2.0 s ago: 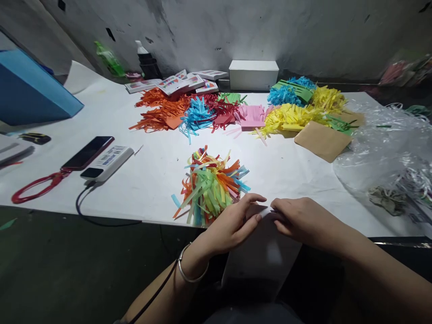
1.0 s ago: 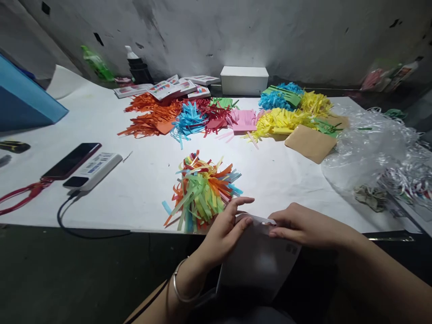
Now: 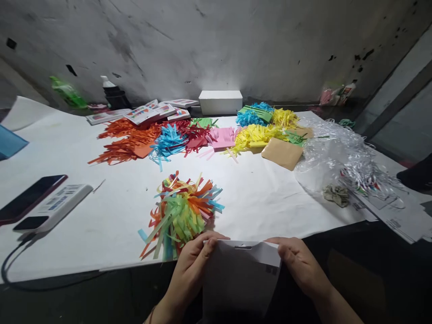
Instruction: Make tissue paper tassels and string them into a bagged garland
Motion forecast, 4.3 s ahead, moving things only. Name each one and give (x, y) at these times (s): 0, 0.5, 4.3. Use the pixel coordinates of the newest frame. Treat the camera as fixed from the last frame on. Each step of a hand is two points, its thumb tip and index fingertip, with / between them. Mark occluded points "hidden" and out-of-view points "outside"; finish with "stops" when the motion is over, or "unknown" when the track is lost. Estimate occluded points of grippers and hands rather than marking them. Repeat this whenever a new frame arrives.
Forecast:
white printed garland box: (240, 283) (242, 284) (254, 195)
brown sticker backing sheet: (282, 154) (282, 154) (261, 176)
left hand: (218, 236)/(227, 244) (217, 241)/(225, 248) (235, 168)/(230, 165)
right hand: (276, 244)/(255, 250) (276, 254)/(261, 259) (272, 158)/(266, 150)

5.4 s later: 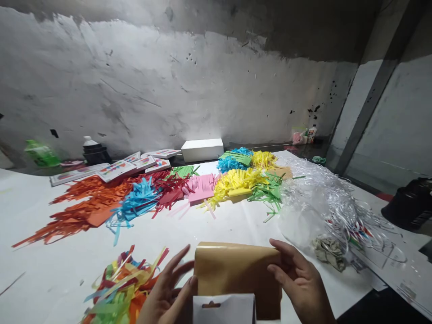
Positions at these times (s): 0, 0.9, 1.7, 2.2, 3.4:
brown sticker backing sheet: (238, 272) (234, 293) (232, 291) (223, 259) (211, 276)
right hand: (271, 267)/(268, 243) (252, 277)/(246, 283) (256, 269)/(243, 275) (255, 271)/(267, 231) outside

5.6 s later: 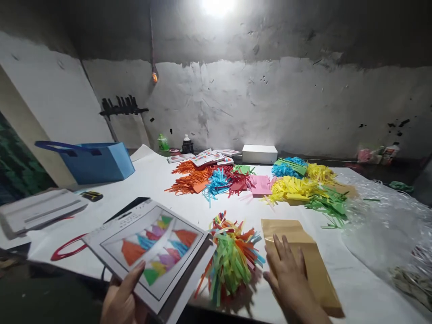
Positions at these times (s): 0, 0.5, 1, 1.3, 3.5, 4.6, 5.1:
white printed garland box: (150, 250) (174, 245) (179, 238) (192, 237) (269, 285) (251, 322) outside
multicolored tissue tassel bundle: (231, 257) (227, 254) (223, 256) (237, 274) hidden hidden (263, 317)
brown sticker backing sheet: (300, 263) (324, 244) stops
left hand: (151, 261)/(146, 250) (166, 249)/(135, 240) (183, 266)/(195, 247) (201, 262)/(214, 249) outside outside/(237, 302) (225, 317)/(219, 294)
right hand: (274, 262)/(269, 245) (211, 254)/(216, 230) (230, 263)/(218, 248) (233, 289)/(217, 287) (226, 320)/(223, 276) outside/(286, 307) outside/(294, 309)

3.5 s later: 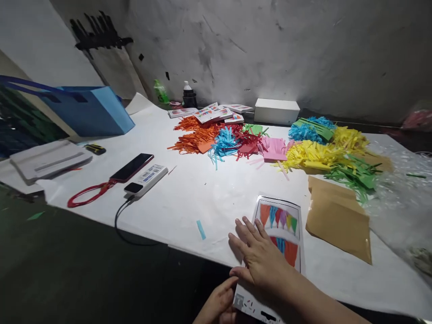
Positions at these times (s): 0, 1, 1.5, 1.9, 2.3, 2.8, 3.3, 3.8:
white printed garland box: (275, 250) (254, 279) (269, 296) (278, 305) (286, 305) (288, 315) (286, 315) (286, 312)
multicolored tissue tassel bundle: hidden hidden (263, 274) (271, 281) hidden hidden hidden hidden
left hand: (236, 289)/(250, 282) (249, 288)/(242, 260) (230, 275)/(224, 251) (241, 271)/(243, 257) (254, 266)/(253, 271) (267, 289)/(272, 293) (273, 292)/(275, 281) (270, 285)/(276, 279)
right hand: (230, 273)/(228, 236) (286, 310)/(290, 268) (301, 302)/(299, 274) unknown

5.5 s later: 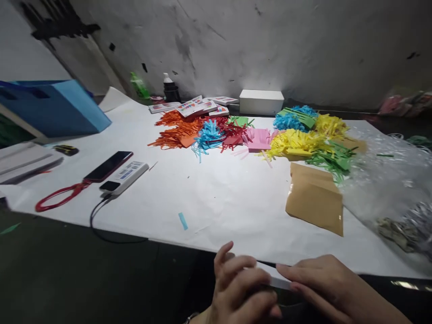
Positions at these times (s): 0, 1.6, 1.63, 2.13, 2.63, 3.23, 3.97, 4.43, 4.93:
white printed garland box: (278, 288) (262, 227) (258, 235) (263, 239) (251, 190) (283, 196) (277, 199) (280, 199) (276, 203)
brown sticker backing sheet: (315, 197) (315, 197) (315, 197) (315, 197) (307, 201) (312, 193) (307, 194) stops
left hand: (274, 302)/(272, 295) (215, 213)/(200, 172) (222, 210)/(210, 172) unknown

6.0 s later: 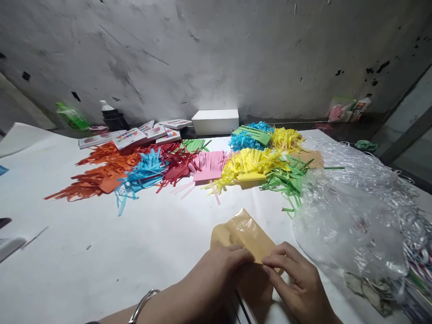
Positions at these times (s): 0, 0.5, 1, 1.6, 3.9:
white printed garland box: (240, 310) (238, 301) (237, 294) outside outside
brown sticker backing sheet: (246, 248) (249, 246) (249, 241) (247, 238) (247, 238)
left hand: (244, 269)/(253, 277) (245, 272)/(252, 280) (238, 252)/(249, 249) (189, 263)/(204, 268) outside/(73, 308)
right hand: (270, 268)/(262, 268) (277, 270)/(266, 268) (278, 277)/(274, 286) outside unknown

